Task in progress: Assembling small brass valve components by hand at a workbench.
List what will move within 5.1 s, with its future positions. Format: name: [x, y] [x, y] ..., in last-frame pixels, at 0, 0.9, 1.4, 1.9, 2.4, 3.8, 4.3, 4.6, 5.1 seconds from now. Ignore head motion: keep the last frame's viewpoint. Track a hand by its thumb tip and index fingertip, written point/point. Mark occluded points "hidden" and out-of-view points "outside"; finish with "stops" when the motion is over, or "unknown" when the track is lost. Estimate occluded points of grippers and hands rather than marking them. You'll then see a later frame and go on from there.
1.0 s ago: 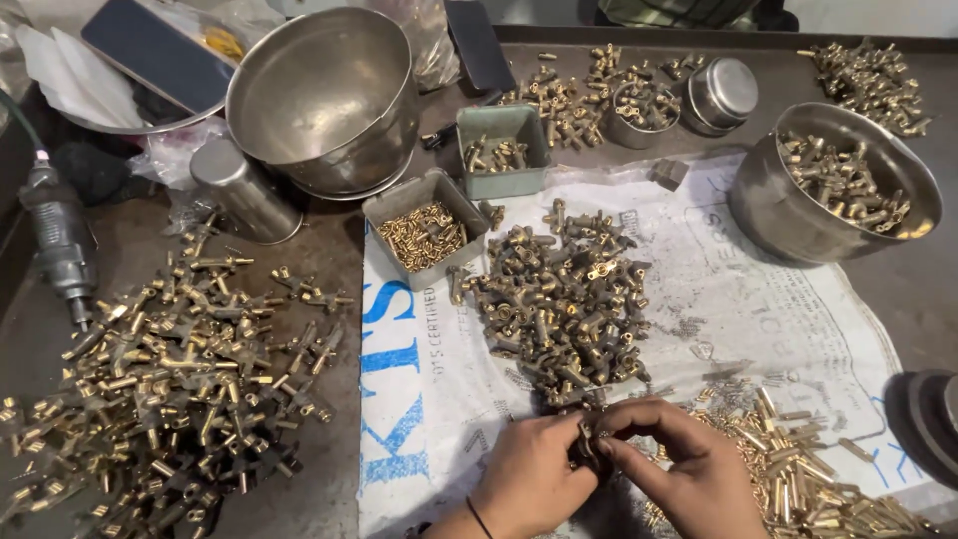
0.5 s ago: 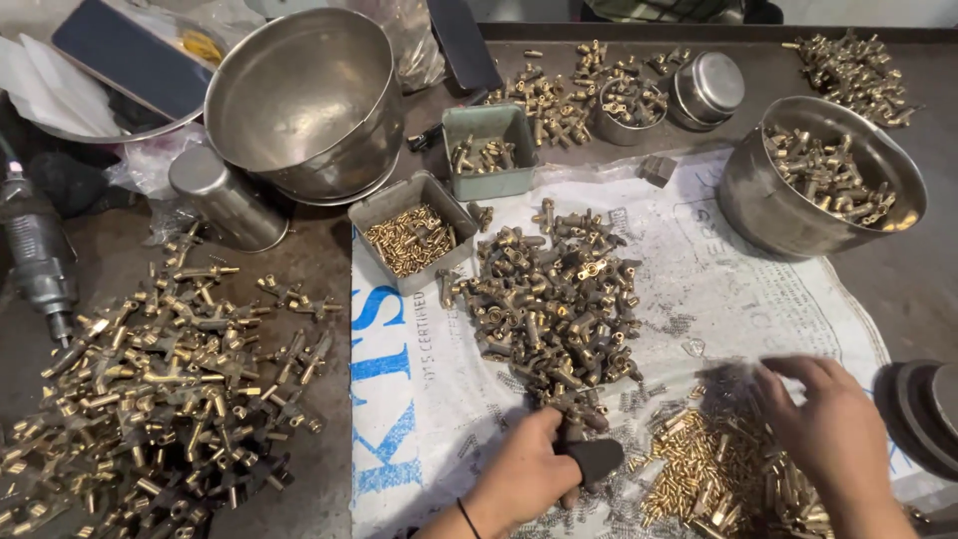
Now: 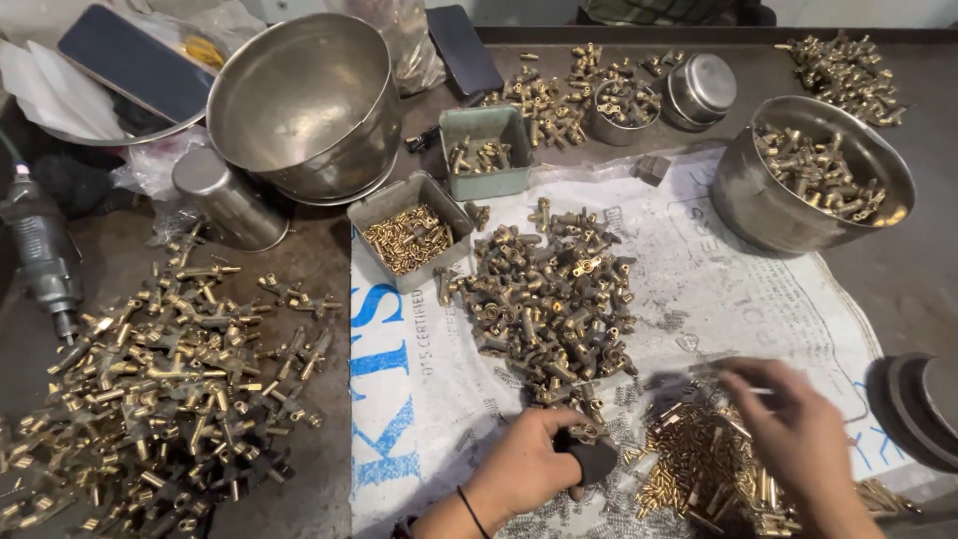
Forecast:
handful of brass valve bodies: [581, 436] [593, 448] [569, 467] [561, 474] [554, 467] [566, 417] [571, 415] [576, 421] [567, 412]
left hand: [587, 467]/[606, 443] [594, 480]/[611, 474] [583, 423]/[596, 442] [587, 426]/[596, 463] [557, 405]/[584, 413] [584, 429]/[575, 385] [591, 432]/[589, 415] [595, 450]/[593, 430] [584, 438]/[594, 407]
right hand: [735, 384]/[736, 371] [621, 438]/[605, 422] [713, 384]/[710, 366] [685, 397]/[689, 378] [590, 446]/[592, 427] [619, 388]/[627, 388] [655, 393]/[657, 375] [656, 394]/[653, 370] [618, 433]/[608, 424]

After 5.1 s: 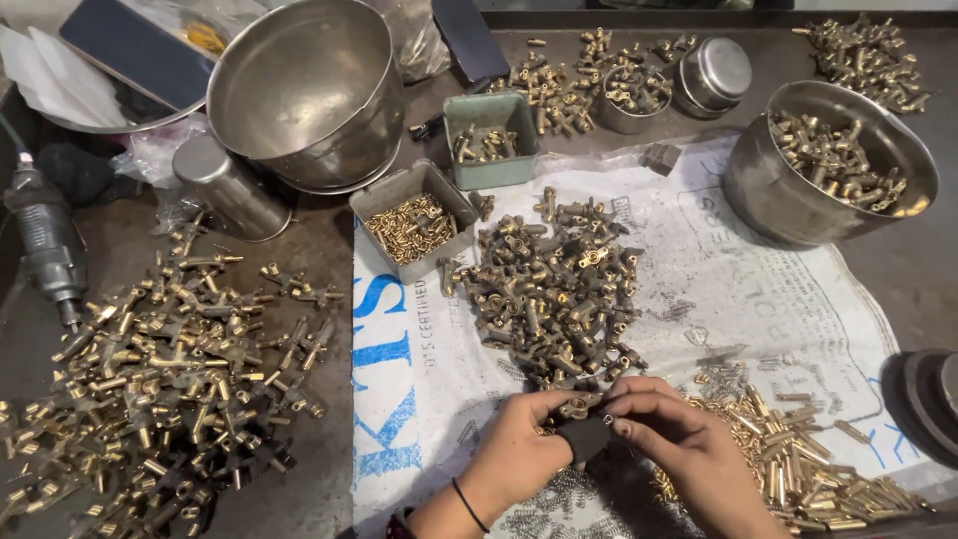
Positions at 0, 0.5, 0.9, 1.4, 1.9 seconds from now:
handful of brass valve bodies: [573, 409] [565, 410] [579, 442] [608, 482] [597, 454]
left hand: [590, 436]/[600, 404] [582, 424]/[582, 400] [590, 455]/[598, 419] [633, 509]/[628, 490] [621, 475]/[625, 467]
right hand: [625, 431]/[615, 422] [635, 416]/[625, 404] [605, 443]/[610, 422] [679, 425]/[678, 392] [675, 439]/[672, 409]

